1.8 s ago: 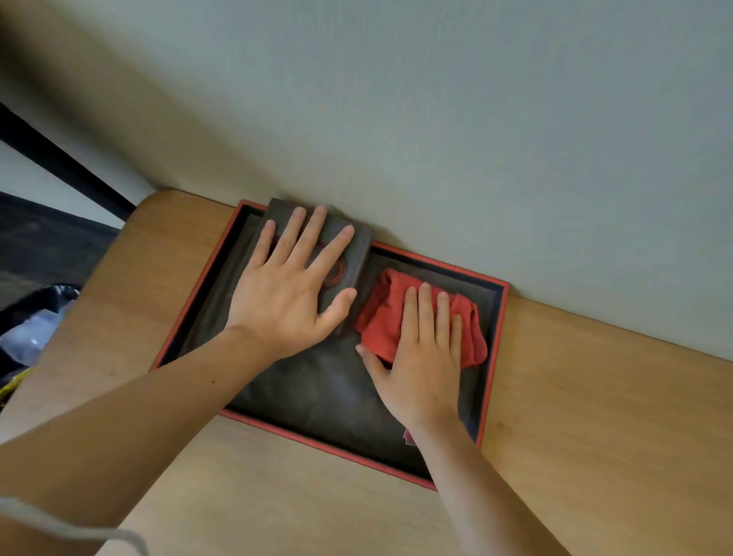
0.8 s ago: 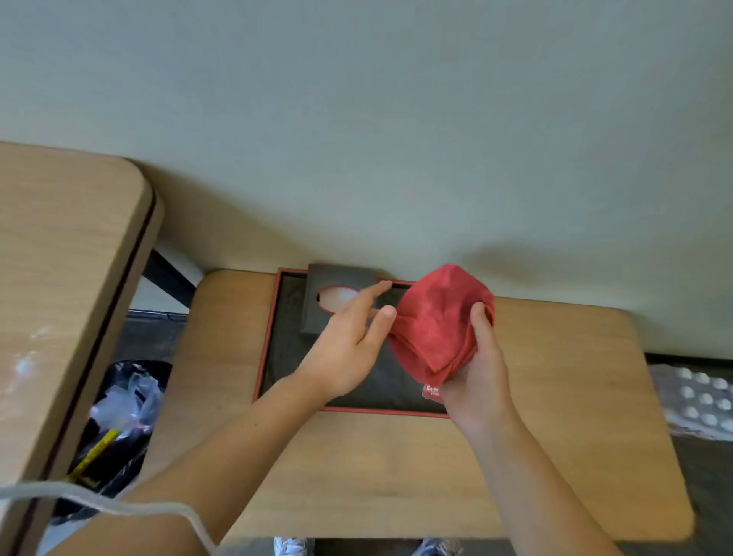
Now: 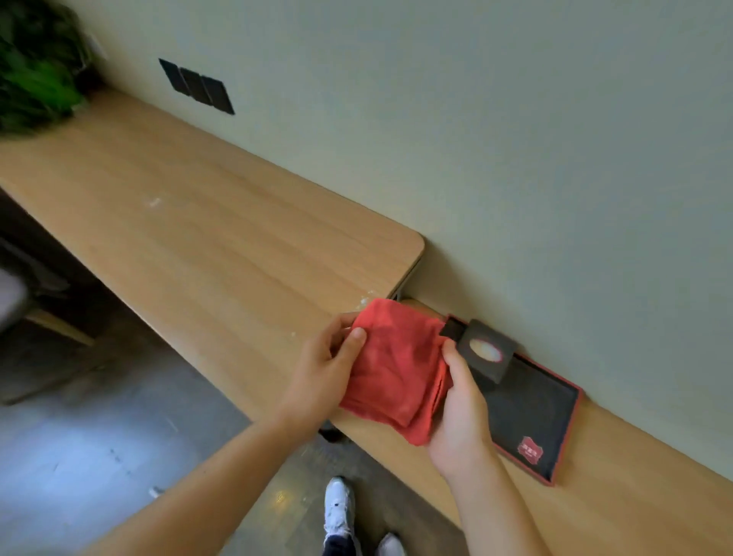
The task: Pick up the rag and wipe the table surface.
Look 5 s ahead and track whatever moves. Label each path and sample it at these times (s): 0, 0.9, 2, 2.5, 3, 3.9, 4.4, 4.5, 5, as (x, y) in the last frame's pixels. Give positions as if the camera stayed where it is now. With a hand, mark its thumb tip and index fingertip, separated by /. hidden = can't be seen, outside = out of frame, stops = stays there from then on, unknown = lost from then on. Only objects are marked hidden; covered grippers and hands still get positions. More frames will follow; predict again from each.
red cloth rag: (395, 369) (112, 275) (203, 174) (203, 184) (179, 182) (102, 202) (190, 186) (190, 202) (118, 207)
left hand: (361, 327)/(377, 320) (64, 273)/(85, 266) (105, 191)/(106, 180) stops
right hand: (444, 338)/(406, 339) (127, 249)/(122, 262) (197, 179)/(207, 171) (185, 177)/(208, 174) (160, 178)/(176, 172) (97, 206)/(94, 201) (182, 172)/(196, 181) (185, 191)/(195, 194) (110, 203)/(121, 201)

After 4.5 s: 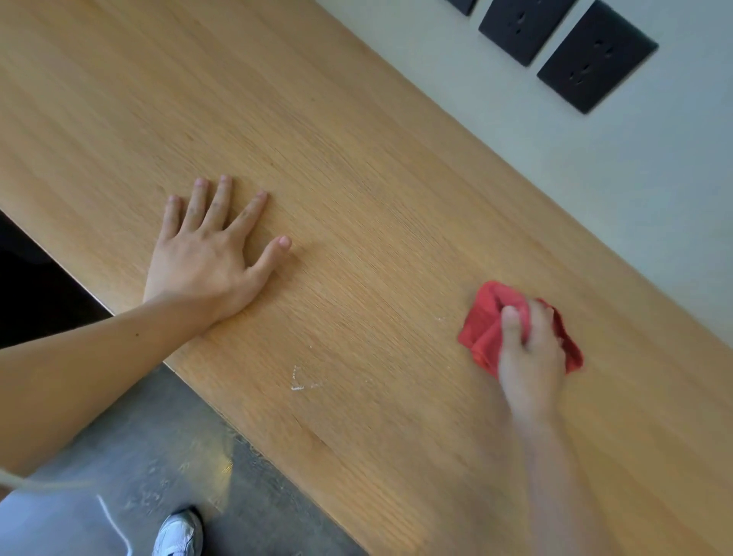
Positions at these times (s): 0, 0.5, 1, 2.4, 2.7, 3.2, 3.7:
red cloth rag: (511, 328) (396, 350) (369, 363) (485, 242) (545, 261) (443, 331) (421, 215)
right hand: (508, 301)/(501, 296) (372, 334)/(360, 302) (334, 362)/(334, 341) (450, 231)/(471, 223) (548, 252)/(536, 239) (388, 339)/(406, 296) (391, 198)/(399, 196)

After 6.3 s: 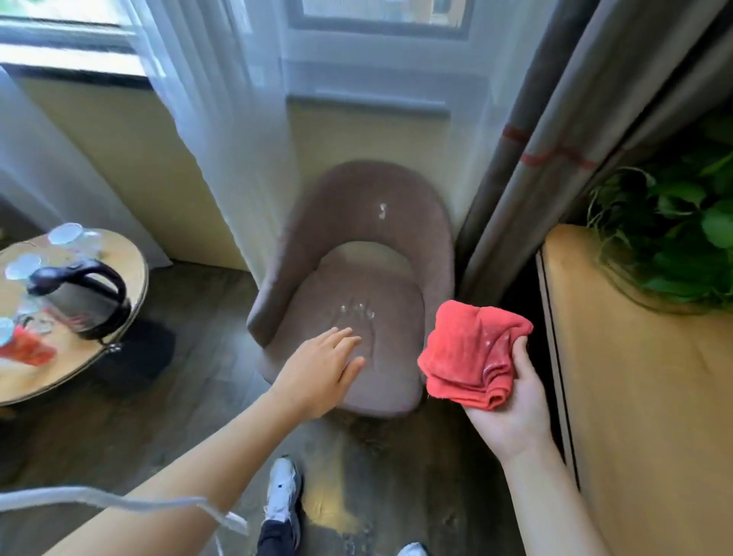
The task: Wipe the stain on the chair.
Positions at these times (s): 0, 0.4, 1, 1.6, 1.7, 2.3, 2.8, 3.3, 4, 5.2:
red cloth rag: (474, 353) (396, 320) (398, 311) (383, 301) (383, 302) (378, 303) (340, 321) (387, 312) (330, 321) (363, 310)
left hand: (361, 357)/(357, 337) (288, 296)/(291, 283) (300, 279)/(292, 247) (294, 282)/(287, 242) (297, 280)/(288, 241) (299, 282)/(291, 245) (302, 273)/(289, 243) (296, 263)/(288, 244) stops
right hand: (518, 334)/(476, 323) (421, 311)/(386, 306) (413, 302)/(400, 297) (367, 302)/(375, 292) (366, 304)/(374, 292) (360, 301)/(365, 291) (321, 327)/(323, 316) (397, 301)/(390, 299) (310, 326)/(320, 306) (347, 312)/(353, 296)

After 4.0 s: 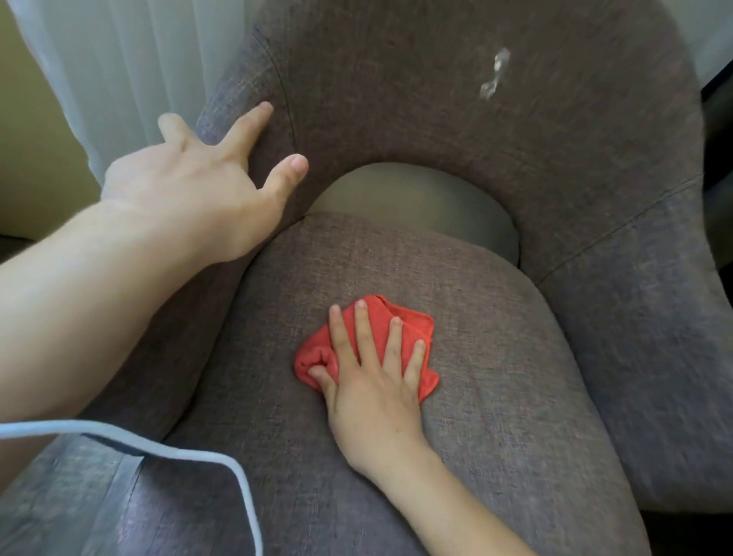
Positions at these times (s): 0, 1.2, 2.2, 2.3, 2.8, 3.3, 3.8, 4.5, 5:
red cloth rag: (369, 347) (439, 316) (664, 131) (702, 100) (558, 18) (512, 76) (503, 114) (566, 28) (485, 128)
left hand: (301, 148)/(261, 93) (303, 140)/(261, 95) outside (392, 1)/outside outside outside outside (410, 22)/outside (409, 31)/outside
right hand: (314, 365)/(336, 304) (398, 322)/(405, 283) unknown

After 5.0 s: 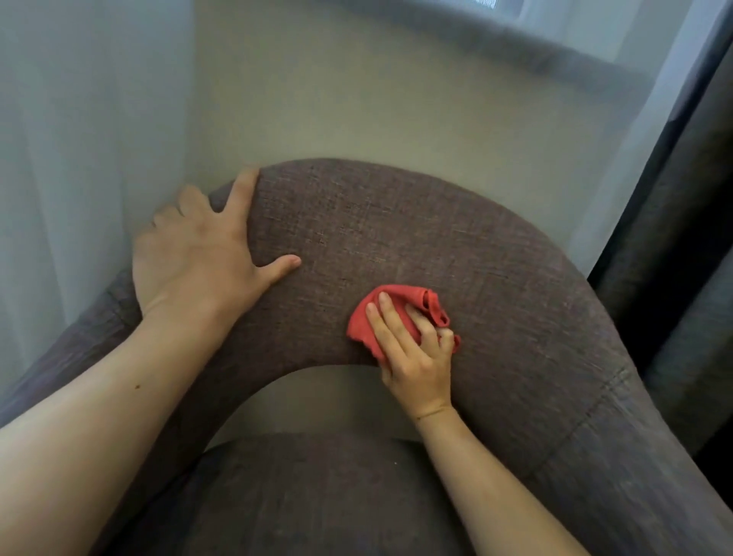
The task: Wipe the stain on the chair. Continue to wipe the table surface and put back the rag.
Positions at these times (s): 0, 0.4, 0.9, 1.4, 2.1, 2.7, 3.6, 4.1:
red cloth rag: (401, 322) (455, 299) (448, 239) (411, 325) (542, 405) hidden hidden hidden
left hand: (299, 258)/(247, 174) (295, 255)/(241, 173) (294, 256)/(242, 175) (292, 261)/(237, 179) (252, 256)/(214, 178) unknown
right hand: (387, 335)/(376, 303) (470, 267)/(452, 266) (418, 251)/(425, 220) (391, 337)/(388, 309) (582, 355)/(517, 352) unknown

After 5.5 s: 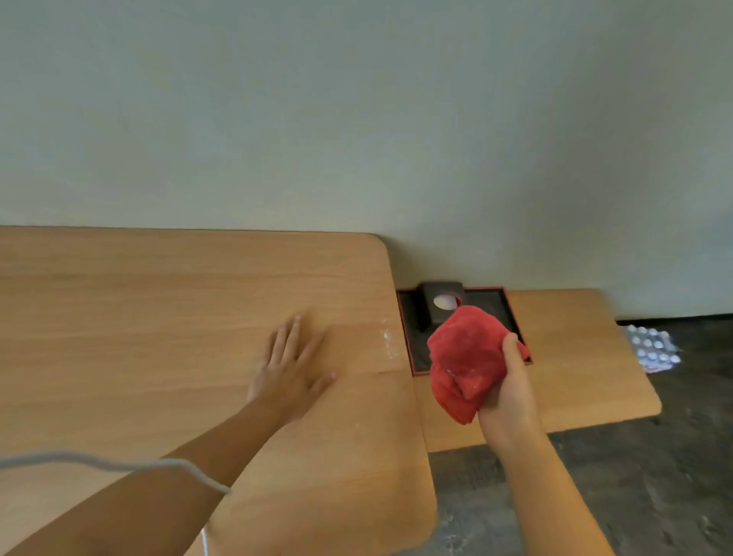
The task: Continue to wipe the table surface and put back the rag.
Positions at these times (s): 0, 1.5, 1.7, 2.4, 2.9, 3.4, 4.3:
red cloth rag: (470, 360) (385, 323) (391, 350) (413, 384) (367, 386) (380, 290) (366, 463)
left hand: (334, 367)/(318, 324) (330, 354)/(314, 316) stops
right hand: (512, 333)/(472, 332) (369, 337)/(391, 307) (377, 367)/(395, 334) (412, 394)/(402, 383) (334, 401)/(357, 363) (376, 291)/(385, 274) (327, 498)/(342, 437)

